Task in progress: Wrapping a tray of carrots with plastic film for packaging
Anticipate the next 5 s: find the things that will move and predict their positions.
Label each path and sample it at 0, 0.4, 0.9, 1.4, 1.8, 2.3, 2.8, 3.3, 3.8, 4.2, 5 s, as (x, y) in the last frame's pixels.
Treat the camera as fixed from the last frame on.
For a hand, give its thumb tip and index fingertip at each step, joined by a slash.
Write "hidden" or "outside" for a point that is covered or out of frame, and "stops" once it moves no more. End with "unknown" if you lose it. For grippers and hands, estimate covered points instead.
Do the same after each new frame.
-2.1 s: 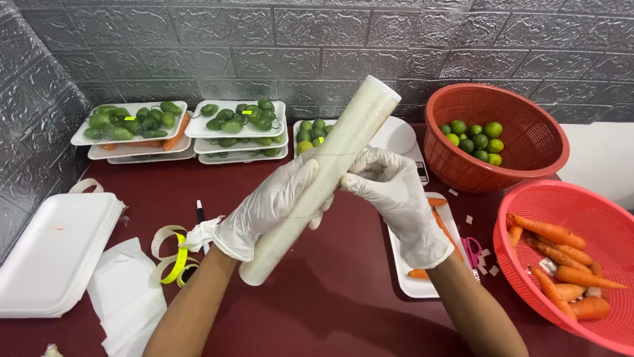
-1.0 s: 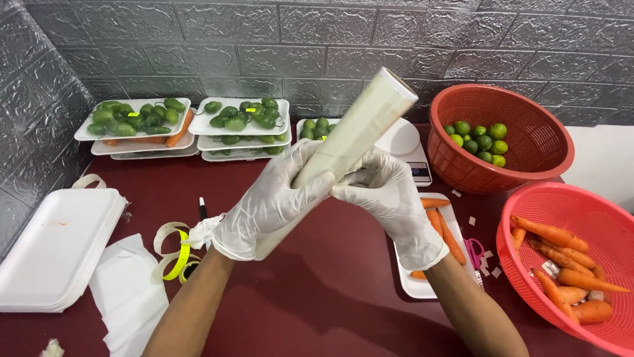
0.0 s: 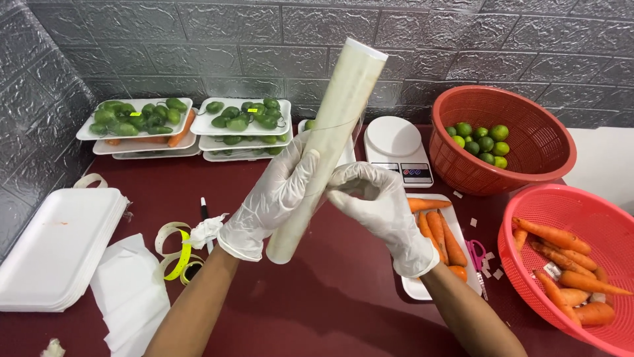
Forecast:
roll of clear plastic film: (321, 154) (308, 147) (307, 152) (305, 145) (295, 152) (324, 175) (325, 178) (326, 183) (328, 190) (331, 195) (343, 183)
left hand: (318, 152)/(334, 129) (301, 140)/(317, 121) (340, 159)/(305, 115) (321, 140)/(267, 79) (304, 136)/(281, 93) (350, 176)/(337, 115) (351, 177)/(340, 120) (352, 189)/(346, 138) (349, 193)/(346, 147) (359, 199)/(354, 147) (360, 186)/(355, 141)
right hand: (325, 196)/(329, 183) (321, 194)/(339, 167) (331, 179)/(329, 180) (344, 168)/(347, 164) (330, 175)/(330, 176) (393, 130)/(393, 122) (392, 127)/(386, 139) (396, 129)/(384, 132) (404, 128)/(364, 133) (403, 144)/(391, 143) (423, 131)/(412, 134)

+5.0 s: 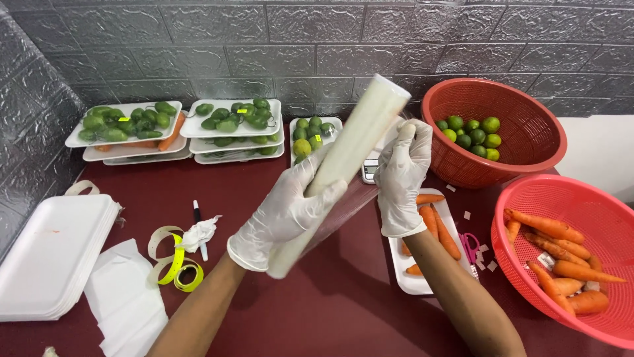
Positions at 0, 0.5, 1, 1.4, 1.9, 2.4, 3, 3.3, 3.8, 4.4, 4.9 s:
roll of clear plastic film: (333, 180) (281, 153) (256, 144) (250, 159) (304, 181) (312, 184) (313, 184) (318, 182) (322, 180) (299, 165) (284, 180)
left hand: (348, 183)/(342, 138) (295, 142)/(285, 114) (277, 127)/(247, 85) (272, 134)/(266, 102) (319, 169)/(315, 126) (328, 171)/(327, 132) (331, 176)/(323, 133) (348, 202)/(335, 145) (347, 190)/(341, 145) (324, 176)/(312, 136) (324, 168)/(294, 135)
right hand: (412, 125)/(401, 129) (302, 179)/(304, 177) (286, 242)/(289, 234) (293, 226)/(286, 217) (359, 153)/(316, 165) (372, 153)/(356, 168) (369, 145)/(353, 150) (387, 145)/(374, 165) (395, 140)/(388, 156) (416, 121)/(406, 124) (409, 116)/(398, 128)

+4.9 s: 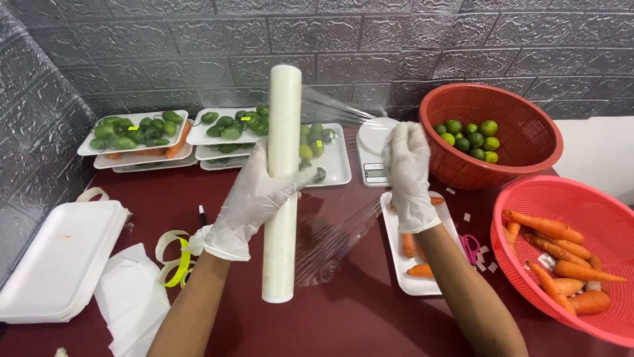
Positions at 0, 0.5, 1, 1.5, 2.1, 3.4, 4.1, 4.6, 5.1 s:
roll of clear plastic film: (282, 184) (268, 196) (275, 210) (275, 212) (288, 180) (258, 203) (250, 262) (247, 281) (242, 286)
left hand: (320, 172)/(292, 141) (303, 176)/(291, 150) (304, 199)/(298, 162) (305, 198)/(304, 167) (304, 183)/(302, 140) (282, 190)/(260, 156) (266, 233)/(256, 217) (265, 257)/(237, 243) (263, 251)/(231, 219)
right hand: (402, 122)/(392, 133) (353, 145)/(334, 156) (341, 150)/(317, 158) (359, 144)/(345, 154) (432, 115)/(420, 126) (488, 99)/(476, 103) (367, 162)/(366, 159) (346, 192)/(349, 189) (344, 192)/(347, 185)

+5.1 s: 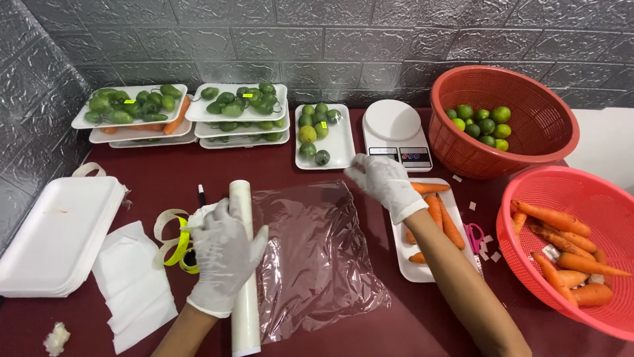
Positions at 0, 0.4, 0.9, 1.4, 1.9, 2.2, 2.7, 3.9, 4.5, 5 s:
roll of clear plastic film: (243, 264) (265, 266) stops
white foam tray of carrots: (430, 229) (430, 229) (430, 229) (430, 229) (430, 229) (430, 229) (431, 228) (416, 224) (336, 241) (321, 246)
left hand: (264, 230)/(232, 197) (316, 284)/(303, 220) (321, 280)/(304, 216) (319, 284)/(304, 220) (352, 244)/(350, 245) (382, 224)/(378, 227) (385, 217)/(379, 218) (382, 213)/(383, 206) (300, 233)/(305, 228) (281, 242)/(285, 237)
right hand: (349, 173)/(352, 167) (330, 274)/(317, 199) (305, 260)/(308, 188) (317, 219)/(338, 180) (450, 198)/(451, 185) (453, 204)/(453, 181) (454, 210)/(453, 188) (442, 201)/(441, 186) (361, 217)/(369, 202) (347, 221)/(358, 205)

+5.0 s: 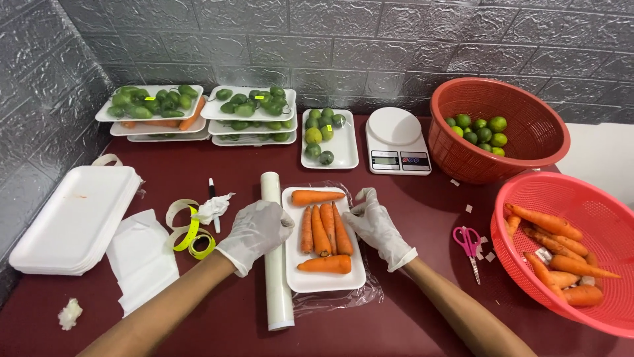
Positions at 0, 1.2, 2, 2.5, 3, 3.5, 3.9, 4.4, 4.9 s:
roll of clear plastic film: (275, 248) (275, 248) (275, 248) (275, 248) (275, 248) (275, 248) (275, 248) (275, 248) (263, 247)
left hand: (285, 232)/(289, 229) (285, 243)/(277, 224) (285, 243)/(280, 228) (284, 245)/(279, 229) (283, 244)/(278, 227) (283, 244)/(278, 227) (279, 241)/(276, 224) (288, 236)/(250, 219) (287, 233)/(258, 235)
right hand: (348, 217)/(359, 203) (350, 210)/(355, 203) (343, 187)/(345, 184) (344, 187)/(344, 179) (348, 210)/(344, 186) (353, 227)/(344, 192) (354, 219)/(346, 182) (297, 250)/(297, 194) (358, 206)/(353, 183)

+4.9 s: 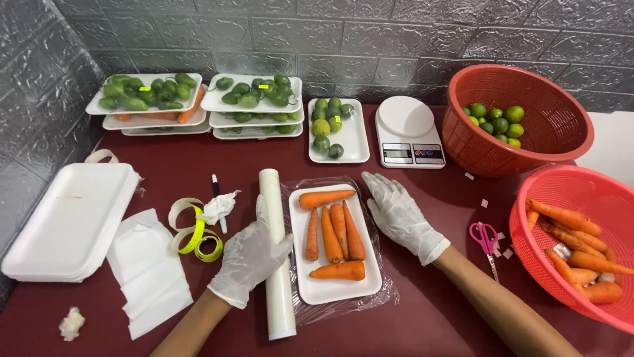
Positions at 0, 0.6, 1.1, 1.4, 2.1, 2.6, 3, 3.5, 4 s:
roll of clear plastic film: (275, 250) (274, 250) (272, 249) (268, 248) (277, 237) (315, 232) (328, 236) (327, 237) (337, 232)
left hand: (300, 234)/(268, 235) (295, 230)/(268, 236) (288, 234)/(261, 220) (287, 234)/(255, 210) (283, 216)/(257, 186) (331, 216)/(297, 180) (314, 222)/(316, 210) (312, 217)/(327, 221) (320, 234)/(317, 209)
right hand: (370, 201)/(364, 177) (363, 208)/(359, 186) (356, 194)/(355, 167) (314, 251)/(311, 195) (333, 209)/(321, 194) (327, 226)/(321, 198) (338, 223)/(332, 189) (328, 224)/(349, 214) (329, 231)/(340, 208)

